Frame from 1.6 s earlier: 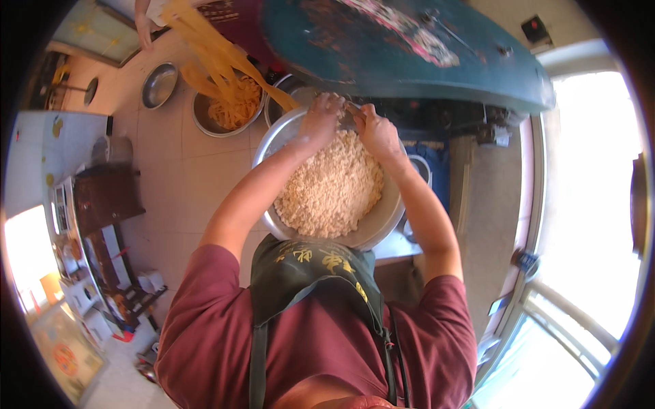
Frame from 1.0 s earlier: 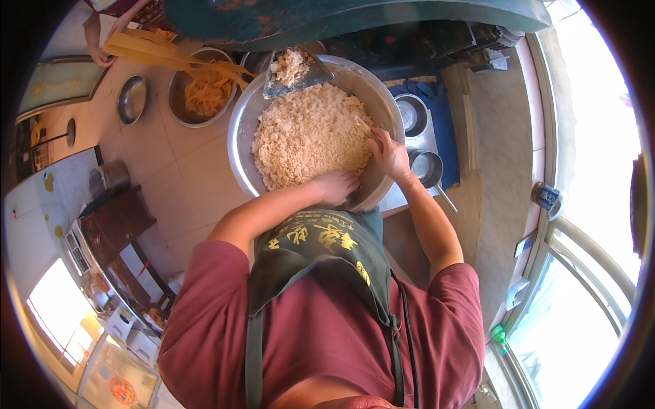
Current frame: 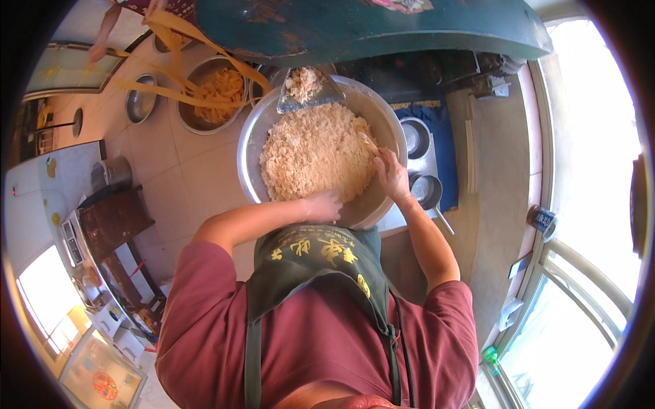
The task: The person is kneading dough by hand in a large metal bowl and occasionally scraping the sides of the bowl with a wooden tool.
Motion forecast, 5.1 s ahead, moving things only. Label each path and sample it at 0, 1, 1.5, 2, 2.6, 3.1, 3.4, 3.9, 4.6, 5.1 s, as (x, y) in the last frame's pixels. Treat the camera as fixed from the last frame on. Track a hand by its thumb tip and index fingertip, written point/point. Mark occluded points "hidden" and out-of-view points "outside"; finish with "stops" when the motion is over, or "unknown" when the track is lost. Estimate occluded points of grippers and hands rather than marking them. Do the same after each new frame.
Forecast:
short wooden stick: (370, 146) (323, 79) (323, 80) (323, 81) (320, 78) hidden hidden hidden hidden hidden
crumbly dough: (318, 152) (315, 162) (313, 161) (314, 162) (313, 162) (313, 161) (309, 164) (317, 159) (317, 160) (312, 162)
left hand: (329, 220)/(332, 215) (307, 167)/(312, 154) (303, 160)/(303, 150) (307, 157)/(307, 146) (305, 160)/(300, 150) (309, 159)/(303, 147) (308, 159)/(308, 143) (314, 164)/(314, 147) (325, 166)/(321, 147) (322, 168)/(318, 148)
right hand: (376, 159)/(381, 147) (316, 82)/(326, 78) (314, 80)/(326, 79) (306, 90)/(317, 90) (319, 88)/(322, 73) (324, 102)/(318, 91) (312, 97)/(314, 90) (321, 81)/(316, 73) (324, 83)/(320, 70) (310, 90)/(305, 80)

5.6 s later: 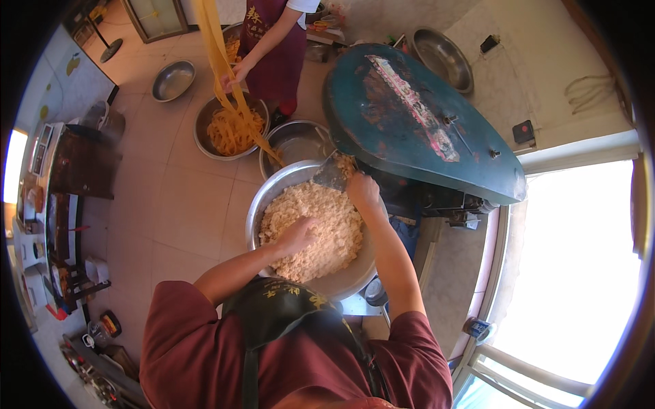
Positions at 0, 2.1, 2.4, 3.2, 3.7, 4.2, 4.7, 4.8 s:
short wooden stick: hidden (361, 231) (360, 231) (346, 172) (351, 175) (356, 178) (361, 181) (365, 192)
left hand: (317, 240)/(319, 222) (290, 258)/(306, 238) (282, 242)/(300, 233) (299, 233)/(307, 223) (308, 236)/(316, 226) (309, 236)/(316, 225) (332, 179)/(346, 168) (327, 186)/(344, 175)
right hand: (349, 174)/(357, 182) (365, 242)/(368, 239) (364, 242)/(368, 239) (341, 171)/(342, 170) (342, 174)/(341, 164) (347, 179)/(346, 168) (365, 190)/(370, 189) (371, 204)/(375, 200)

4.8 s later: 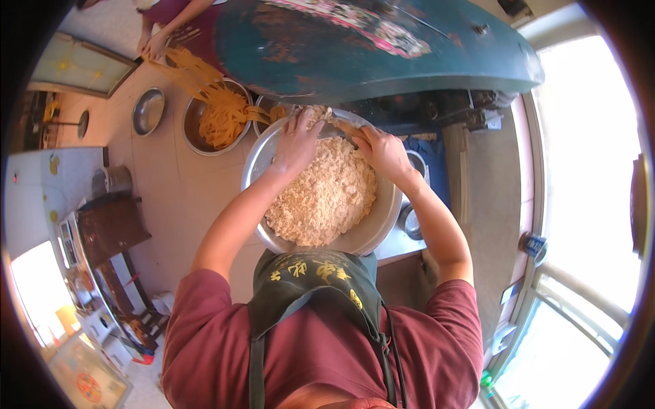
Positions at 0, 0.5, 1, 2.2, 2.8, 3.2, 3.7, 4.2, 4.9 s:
short wooden stick: (347, 129) (370, 165) (371, 162) hidden hidden hidden hidden hidden (333, 112)
left hand: (308, 139)/(321, 120) (346, 159)/(340, 140) (373, 197)/(376, 184) (310, 193)/(310, 180) (302, 185)/(303, 171) (296, 208)/(302, 199) (292, 199)/(292, 187) (295, 199)/(292, 189) (307, 140)/(318, 118)
right hand: (359, 140)/(364, 133) (379, 177)/(383, 169) (380, 177)/(384, 170) (320, 120)/(310, 108) (316, 113)/(319, 102) (328, 115)/(339, 116) (326, 115)/(332, 109) (317, 124)/(317, 105) (343, 123)/(350, 115)

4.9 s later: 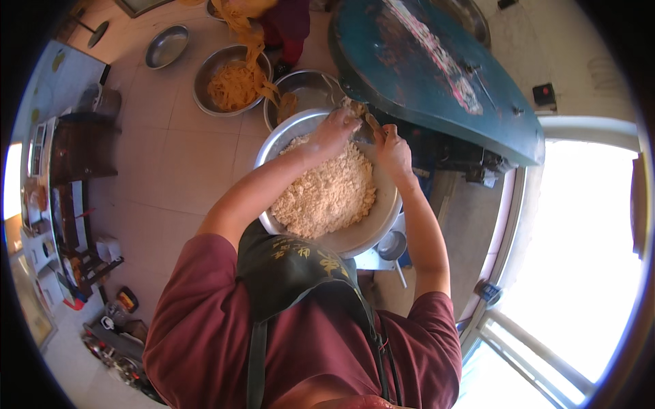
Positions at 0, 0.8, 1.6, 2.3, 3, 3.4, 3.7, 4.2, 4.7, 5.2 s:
short wooden stick: (372, 123) (380, 187) (379, 188) (377, 188) (371, 197) (374, 198) (359, 205) (360, 229) (367, 217) (329, 187)
crumbly dough: (323, 190) (328, 186) (335, 188) (340, 187) (330, 190) stops
left hand: (339, 137)/(357, 122) (298, 136)/(287, 142) (350, 170)/(339, 163) (353, 218)/(372, 202) (272, 168)/(275, 172) (322, 170)/(311, 162) (297, 186)/(306, 165) (294, 177)/(304, 153) (338, 186)/(356, 171) (291, 178)/(309, 159)
right hand: (377, 135)/(385, 132) (381, 201)/(386, 196) (380, 201)/(386, 196) (376, 203)/(383, 196) (372, 208)/(380, 201) (374, 209)/(381, 201) (364, 219)/(370, 210) (362, 238)/(365, 231) (368, 232)/(371, 233) (335, 200)/(333, 194)

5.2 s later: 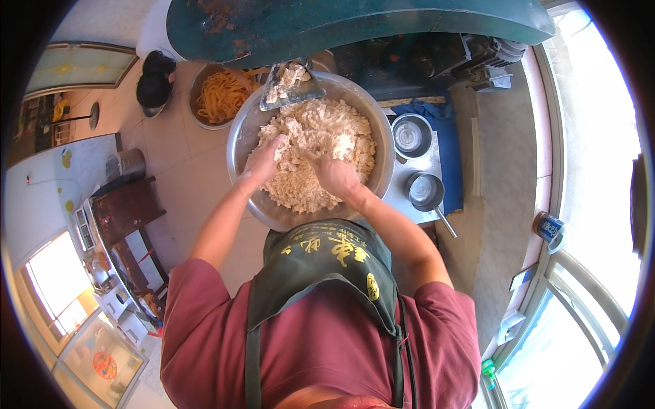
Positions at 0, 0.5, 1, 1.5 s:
short wooden stick: (311, 157) (379, 174) (361, 114) (372, 146)
left hand: (274, 163)/(284, 139) (341, 157)/(353, 130) (294, 167)/(309, 136) (267, 178)/(277, 181)
right hand: (321, 168)/(320, 163) (382, 190)/(388, 191) (372, 124)/(376, 115) (380, 156)/(384, 149)

